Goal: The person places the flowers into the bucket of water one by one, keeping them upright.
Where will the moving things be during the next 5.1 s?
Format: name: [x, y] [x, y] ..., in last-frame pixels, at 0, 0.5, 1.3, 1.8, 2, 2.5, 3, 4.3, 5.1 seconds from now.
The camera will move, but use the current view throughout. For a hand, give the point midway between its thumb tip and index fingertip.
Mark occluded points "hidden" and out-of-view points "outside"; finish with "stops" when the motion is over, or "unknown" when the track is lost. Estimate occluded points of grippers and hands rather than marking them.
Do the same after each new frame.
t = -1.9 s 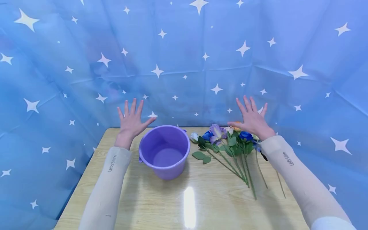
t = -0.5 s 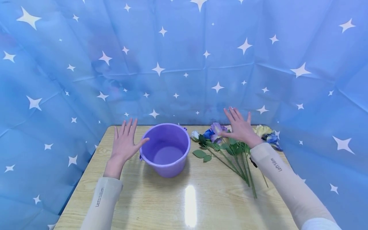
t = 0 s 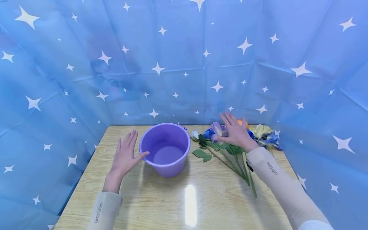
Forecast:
white rose: [204, 146] [204, 146] [204, 146] [204, 146] [204, 146] [203, 145] [201, 145] [195, 128] [188, 116]
left hand: [147, 142] [150, 148] stops
right hand: [222, 126] [221, 132] [218, 145] [219, 153] [220, 156] [219, 159] [217, 158] [213, 144] [205, 131]

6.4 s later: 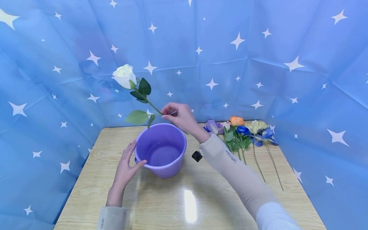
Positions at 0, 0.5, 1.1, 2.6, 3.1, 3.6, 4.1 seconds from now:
white rose: [145, 99] [136, 113] [140, 127] [140, 134] [141, 135] [140, 141] [140, 141]
right hand: [166, 115] [156, 127] [159, 140] [162, 147] [162, 148] [163, 145] [166, 137]

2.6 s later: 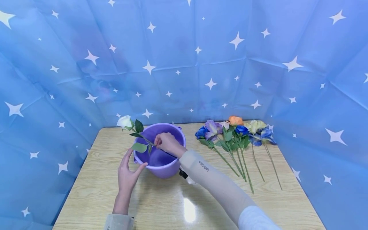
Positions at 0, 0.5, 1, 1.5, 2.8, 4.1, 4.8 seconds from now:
right hand: [161, 147] [161, 147] [162, 145] [165, 137] [197, 130] [222, 145] [223, 153]

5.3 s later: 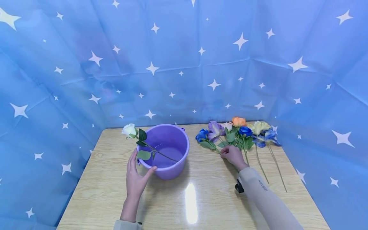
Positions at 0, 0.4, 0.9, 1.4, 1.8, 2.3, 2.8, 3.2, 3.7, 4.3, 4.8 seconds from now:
blue rose: [210, 144] [208, 141] [207, 134] [204, 128] [203, 123] [203, 114] [204, 103] [198, 101] [178, 100] [149, 103] [145, 122]
right hand: [226, 155] [225, 152] [224, 146] [221, 139] [219, 134] [219, 127] [219, 119] [214, 117] [196, 114] [169, 116] [163, 132]

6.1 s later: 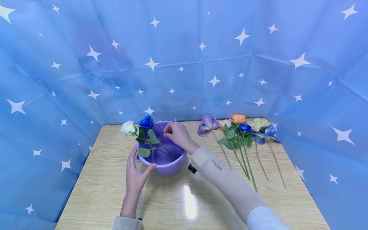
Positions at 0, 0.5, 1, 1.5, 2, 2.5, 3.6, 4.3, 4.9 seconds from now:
purple iris: [210, 129] [210, 129] [210, 129] [210, 129] [210, 129] [210, 129] [200, 110] [187, 102] [164, 95]
right hand: [168, 134] [179, 124] [193, 121] [211, 124] [221, 134] [222, 141] [214, 126] [204, 116] [185, 108]

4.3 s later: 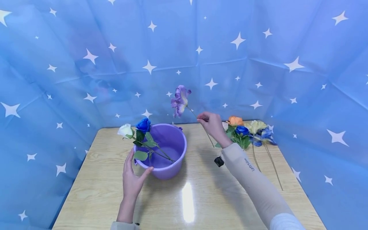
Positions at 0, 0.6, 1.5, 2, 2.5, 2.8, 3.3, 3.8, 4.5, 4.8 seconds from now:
purple iris: [185, 105] [162, 98] [135, 112] [144, 118] [150, 123] [149, 127] [151, 130] stops
right hand: [201, 119] [183, 111] [160, 121] [164, 129] [168, 136] [169, 140] [168, 139] [174, 131] [203, 122] [215, 127]

